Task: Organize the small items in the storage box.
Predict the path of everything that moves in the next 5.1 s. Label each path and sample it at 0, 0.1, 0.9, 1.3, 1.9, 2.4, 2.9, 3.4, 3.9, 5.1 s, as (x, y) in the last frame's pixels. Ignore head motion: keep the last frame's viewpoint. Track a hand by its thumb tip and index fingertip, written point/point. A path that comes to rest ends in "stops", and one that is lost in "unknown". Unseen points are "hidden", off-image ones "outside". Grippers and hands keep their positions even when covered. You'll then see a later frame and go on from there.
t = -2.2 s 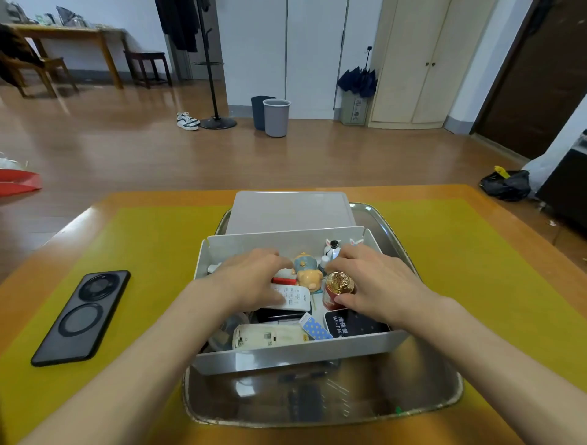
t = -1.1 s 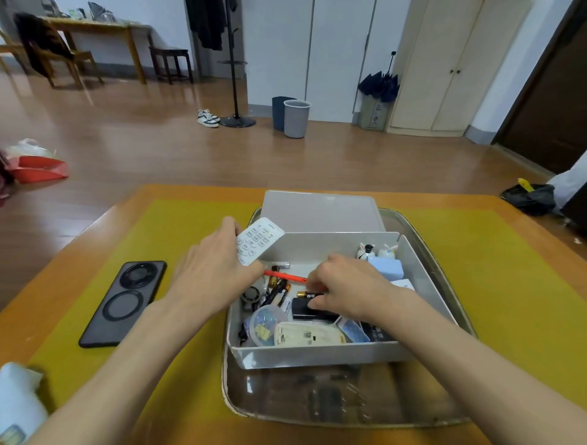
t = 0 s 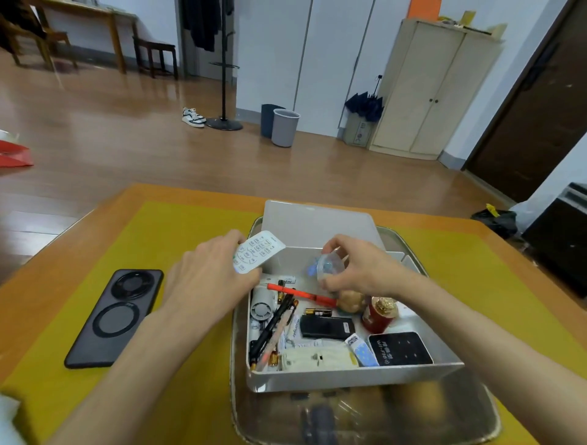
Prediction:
white remote control: (256, 252) (256, 252) (294, 261) (314, 273) (348, 320) (343, 316) (346, 311) (316, 277) (309, 259) (414, 332)
cream remote control: (318, 359) (318, 359) (313, 356) (379, 288) (405, 336) (391, 354) (393, 355) (400, 355) stops
small round clear container: (328, 268) (326, 271) (316, 283) stops
small black rectangular device: (327, 327) (327, 327) (327, 327) (327, 327) (327, 327) (327, 327) (327, 327) (327, 327) (319, 329) (430, 289)
left hand: (259, 264)/(245, 243) (258, 264)/(246, 243) (290, 273)/(281, 254) (313, 284)/(305, 261) (339, 336)/(332, 311) (335, 333)/(328, 312) (339, 325)/(334, 303) (309, 290)/(299, 279) (307, 274)/(300, 252) (398, 324)/(397, 315)
right hand: (321, 284)/(323, 257) (321, 285)/(318, 258) (330, 365)/(335, 343) (395, 282)/(394, 282) (422, 334)/(421, 323) (422, 356)/(424, 351) (414, 347)/(410, 347) (369, 292)/(377, 294) (327, 337)/(323, 309) (439, 295)/(455, 292)

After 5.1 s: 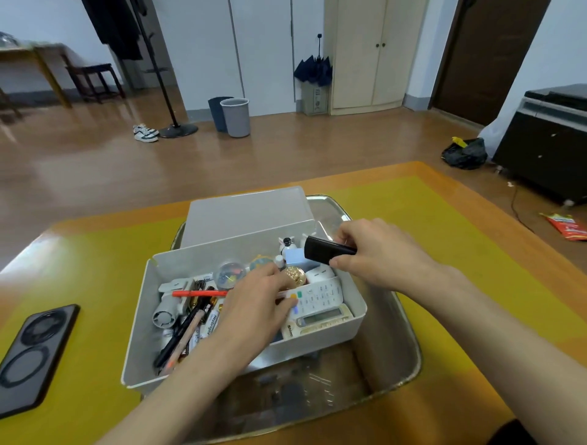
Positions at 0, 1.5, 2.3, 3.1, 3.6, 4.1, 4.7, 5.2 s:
white remote control: (312, 299) (298, 309) (310, 310) (311, 304) (286, 317) stops
small black rectangular device: (329, 250) (323, 276) (326, 268) (322, 272) (315, 299) (314, 302) (307, 297) (307, 297)
left hand: (298, 295)/(298, 286) (264, 304)/(258, 310) (282, 295)/(275, 301) (305, 320)/(282, 340) (266, 329)/(268, 304) (278, 333)/(270, 323) (223, 338)/(233, 298) (213, 318)/(220, 306)
right hand: (329, 256)/(342, 249) (319, 284)/(324, 275) (323, 274)/(325, 267) (321, 277)/(323, 268) (313, 296)/(315, 290) (330, 304)/(317, 290) (297, 288)/(297, 280) (238, 339)/(235, 326)

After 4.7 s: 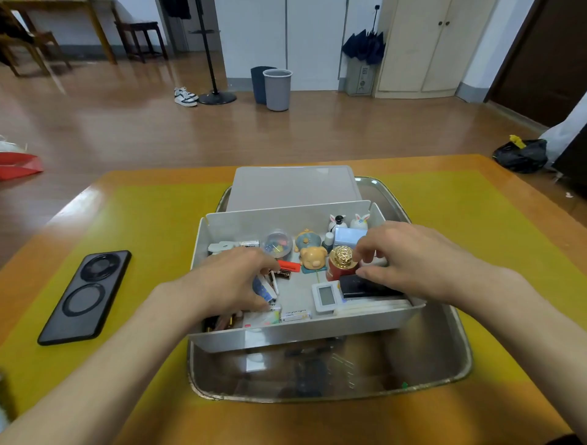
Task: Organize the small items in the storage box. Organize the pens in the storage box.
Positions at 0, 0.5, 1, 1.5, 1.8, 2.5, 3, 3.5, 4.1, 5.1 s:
small black rectangular device: (369, 286) (369, 286) (369, 286) (369, 286) (369, 286) (369, 286) (369, 286) hidden hidden (367, 352)
white storage box: (301, 274) (301, 274) (301, 274) (294, 270) (297, 275) (294, 331) (289, 332) stops
small blue and white stapler: (264, 288) (262, 289) (267, 362) stops
small green and pink staple box: (262, 317) (262, 317) (262, 317) (262, 317) (262, 317) (262, 317) (259, 399) (261, 320) (262, 327) hidden
white battery: (295, 315) (294, 314) (292, 314) (299, 265) (295, 279) (290, 333) (290, 342) (302, 342) stops
gray and black click pen: hidden hidden hidden hidden hidden (298, 411) (298, 411) (296, 412) (310, 387) (303, 317)
left hand: (272, 305)/(282, 267) (261, 284)/(268, 274) (263, 291)/(263, 275) (272, 324)/(261, 301) (277, 332)/(266, 310) (260, 417)/(262, 377) (262, 416)/(255, 376) (269, 328)/(257, 315) (269, 294)/(265, 281) (295, 332)/(296, 323)
right hand: (355, 267)/(353, 260) (285, 309)/(281, 295) (288, 312)/(286, 305) (296, 266)/(304, 266) (291, 278)/(298, 275) (297, 332)/(306, 330) (287, 339)/(290, 333) (310, 396)/(288, 403) (298, 383)/(291, 381) (386, 393)/(371, 365)

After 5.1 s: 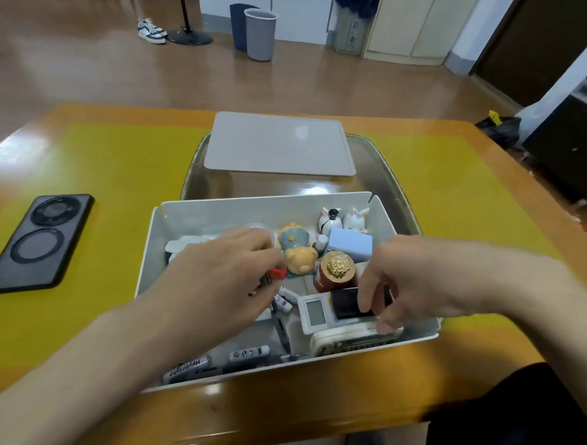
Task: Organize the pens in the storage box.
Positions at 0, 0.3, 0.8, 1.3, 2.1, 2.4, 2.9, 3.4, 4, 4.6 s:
white remote control: (323, 312) (321, 311) (341, 314) (360, 310) (358, 296) (313, 317) stops
cream remote control: (353, 339) (353, 339) (353, 339) (353, 339) (357, 324) (353, 320) (357, 333) (332, 294) (339, 291) (365, 307)
small black rectangular device: (353, 302) (354, 302) (375, 296) (368, 265) (376, 263) (382, 267) (376, 290) (380, 275) (366, 342) (368, 339)
left hand: (286, 280)/(285, 272) (326, 317)/(319, 291) (332, 325)/(328, 304) (319, 318)/(320, 322) (340, 304)/(336, 305) (339, 294)/(333, 288) (341, 345)/(330, 333) (307, 280)/(306, 281) (316, 289)/(311, 284) (334, 329)/(330, 289)
right hand: (373, 337)/(359, 313) (372, 322)/(365, 300) (392, 305)/(392, 282) (377, 274)/(387, 262) (384, 271)/(395, 260) (399, 277)/(402, 261) (388, 299)/(404, 287) (392, 290)/(414, 276) (393, 333)/(371, 325) (383, 295)/(371, 288)

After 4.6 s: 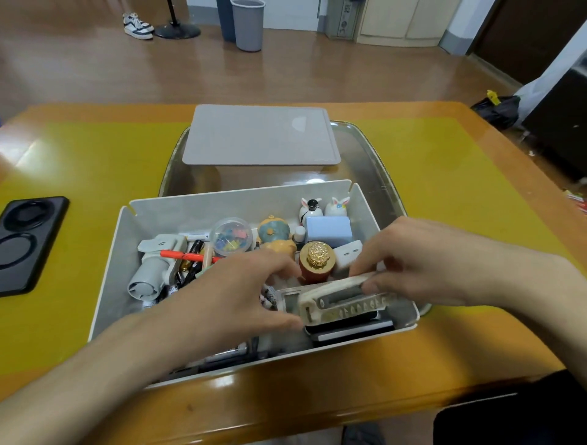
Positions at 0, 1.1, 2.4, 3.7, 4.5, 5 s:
small green and pink staple box: hidden (222, 274) (182, 319) (182, 319) (182, 319) (208, 264)
red pen: (190, 257) (190, 257) (190, 257) (190, 257) (211, 242) (277, 212)
gray and black click pen: hidden (229, 306) (203, 303) (204, 251) (188, 182) (248, 145)
left hand: (307, 324)/(306, 282) (232, 287)/(210, 267) (170, 293)/(176, 249) (170, 289)/(177, 227) (167, 289)/(176, 268) (213, 271)/(183, 269)
right hand: (360, 287)/(349, 280) (249, 257)/(264, 257) (236, 302)/(245, 296) (229, 248)/(250, 256) (214, 192)/(234, 207) (260, 170)/(261, 184)

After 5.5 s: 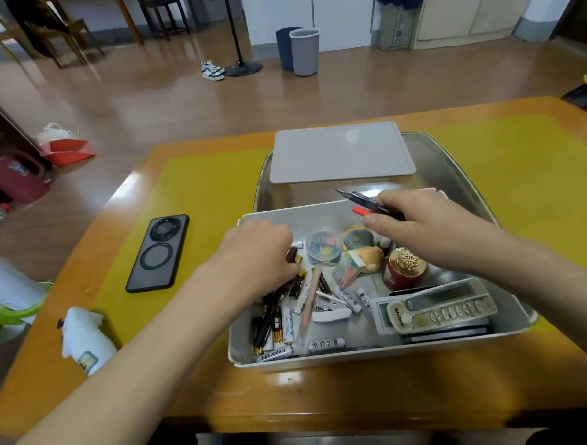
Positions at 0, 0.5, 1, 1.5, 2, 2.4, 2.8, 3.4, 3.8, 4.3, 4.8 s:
red pen: (363, 212) (348, 234) (301, 293) (314, 267) (372, 211) (379, 218) (378, 224) (365, 231) (366, 234) (362, 241) (360, 247)
gray and black click pen: (371, 204) (343, 225) (299, 305) (304, 283) (362, 220) (364, 228) (364, 232) (338, 237) (340, 238) (335, 245) (342, 245)
black pen: (272, 310) (303, 266) (221, 210) (248, 220) (328, 328) (340, 316) (338, 304) (306, 332) (311, 309) (336, 337) (334, 339)
pale pink pen: (309, 303) (309, 303) (311, 325) (322, 286) (361, 219) (355, 230) (355, 235) (351, 236) (351, 235) (347, 244) (343, 242)
left hand: (297, 258)/(274, 259) (294, 283)/(275, 287) (230, 224)/(228, 236) (258, 228)/(248, 245) (325, 339)/(312, 337) (337, 336)/(327, 328) (317, 300)/(315, 297) (286, 329)/(286, 319) (296, 305)/(288, 300) (327, 352)/(327, 334) (315, 348)/(296, 341)
right hand: (361, 215)/(379, 231) (337, 239)/(358, 246) (304, 298)/(305, 296) (316, 280)/(328, 275) (359, 243)/(386, 238) (365, 254)/(396, 249) (367, 256)/(399, 250) (355, 260)/(387, 256) (356, 260)/(386, 256) (353, 265)/(381, 261) (347, 271)/(375, 264)

